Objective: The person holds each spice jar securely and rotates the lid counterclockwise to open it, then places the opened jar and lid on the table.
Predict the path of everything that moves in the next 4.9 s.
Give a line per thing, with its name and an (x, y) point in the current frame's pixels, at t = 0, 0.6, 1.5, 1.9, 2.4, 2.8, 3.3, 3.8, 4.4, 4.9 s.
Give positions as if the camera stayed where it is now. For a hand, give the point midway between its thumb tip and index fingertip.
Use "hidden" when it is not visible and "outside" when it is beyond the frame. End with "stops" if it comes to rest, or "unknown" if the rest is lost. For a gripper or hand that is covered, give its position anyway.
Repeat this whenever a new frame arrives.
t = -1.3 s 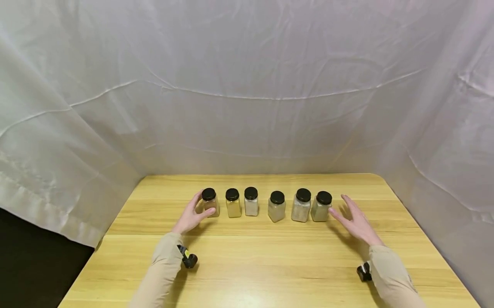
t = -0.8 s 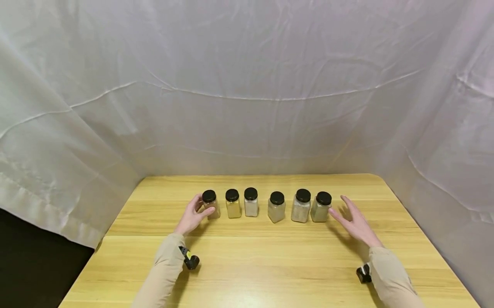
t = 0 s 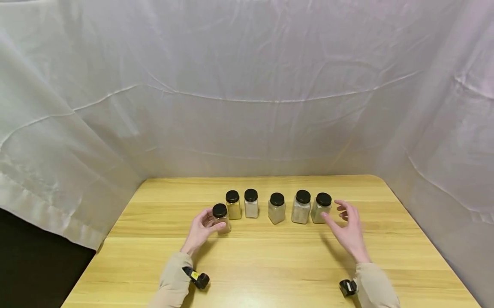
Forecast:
glass jar of brown spice: (222, 222) (241, 226) (264, 232) stops
black jar lid: (219, 210) (239, 215) (265, 220) stops
left hand: (224, 218) (243, 221) (267, 225) stops
right hand: (330, 208) (292, 220) (265, 219) stops

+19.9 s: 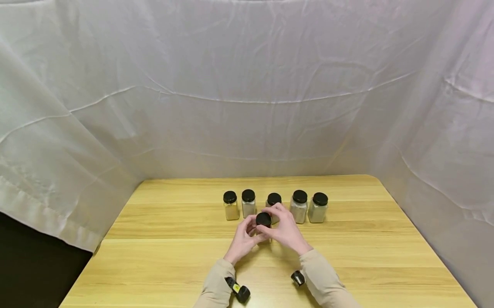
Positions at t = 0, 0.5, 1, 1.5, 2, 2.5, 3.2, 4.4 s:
glass jar of brown spice: (263, 232) (263, 232) (263, 232) (262, 231) (252, 229) (225, 225) (205, 213) (205, 208)
black jar lid: (263, 220) (263, 220) (263, 220) (263, 219) (261, 216) (251, 221) (227, 233) (203, 229)
left hand: (268, 226) (268, 226) (268, 226) (268, 226) (258, 225) (228, 220) (206, 208) (189, 203)
right hand: (260, 219) (260, 220) (260, 219) (259, 219) (258, 214) (249, 221) (227, 234) (204, 229)

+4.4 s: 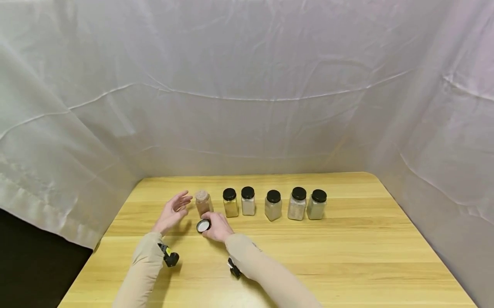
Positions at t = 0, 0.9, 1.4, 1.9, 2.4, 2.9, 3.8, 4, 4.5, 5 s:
glass jar of yellow spice: (231, 206) (231, 206) (231, 206) (231, 206) (234, 211) (243, 222) (259, 235) stops
black jar lid: (229, 194) (229, 194) (229, 194) (229, 194) (231, 200) (242, 210) (259, 222) stops
left hand: (189, 201) (208, 211) (228, 202) (231, 197) (235, 203) (245, 215) (263, 228) stops
right hand: (204, 226) (242, 232) (263, 229) (268, 228) (268, 228) (269, 226) (257, 221) stops

